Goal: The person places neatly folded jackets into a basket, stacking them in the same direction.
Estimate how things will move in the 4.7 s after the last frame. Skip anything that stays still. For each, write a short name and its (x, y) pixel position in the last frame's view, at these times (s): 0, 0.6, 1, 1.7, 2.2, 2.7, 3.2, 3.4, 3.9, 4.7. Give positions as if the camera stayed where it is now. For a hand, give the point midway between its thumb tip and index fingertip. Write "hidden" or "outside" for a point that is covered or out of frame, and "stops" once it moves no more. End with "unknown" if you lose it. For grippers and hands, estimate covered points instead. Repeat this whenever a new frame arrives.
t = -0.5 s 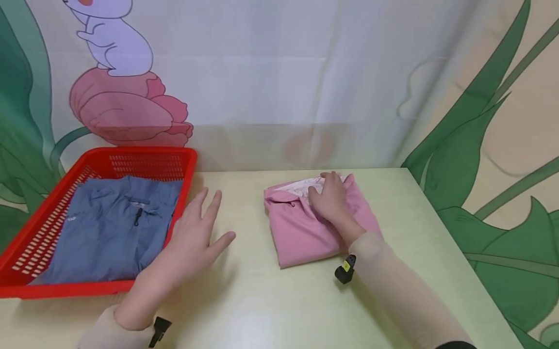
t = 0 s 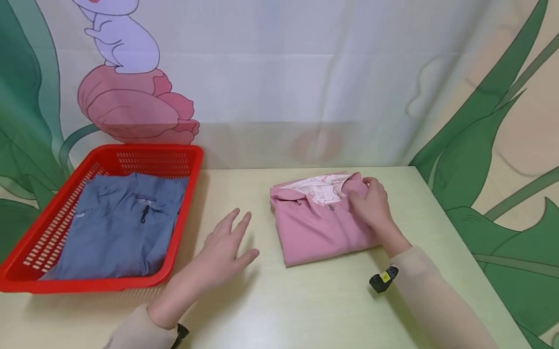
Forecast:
folded pink jacket: (325, 219) (315, 220) (301, 222) (298, 221) (298, 221) (298, 220) (297, 220) (296, 221) (294, 224) (295, 228)
left hand: (251, 226) (254, 231) (251, 218) (247, 212) (247, 204) stops
right hand: (342, 184) (333, 190) (321, 191) (330, 194) (330, 201) (328, 204) stops

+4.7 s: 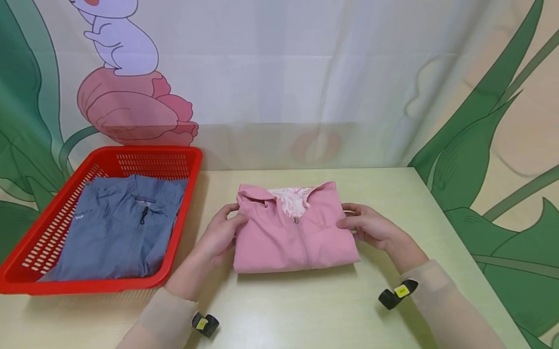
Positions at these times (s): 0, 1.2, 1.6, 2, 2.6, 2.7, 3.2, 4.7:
folded pink jacket: (293, 230) (290, 232) (288, 226) (282, 223) (271, 221) (269, 222) (259, 221) (211, 215)
left hand: (244, 206) (245, 205) (242, 201) (238, 197) (229, 195) (228, 195) (219, 194) (169, 190)
right hand: (324, 210) (318, 209) (316, 205) (312, 203) (304, 200) (302, 200) (294, 199) (255, 191)

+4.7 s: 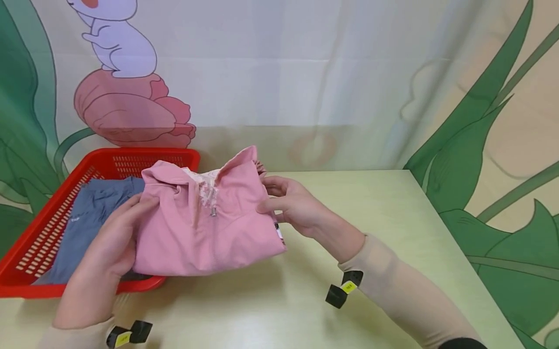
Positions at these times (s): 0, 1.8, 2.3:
folded pink jacket: (208, 216) (150, 209) hidden
right hand: (252, 193) (210, 187) unknown

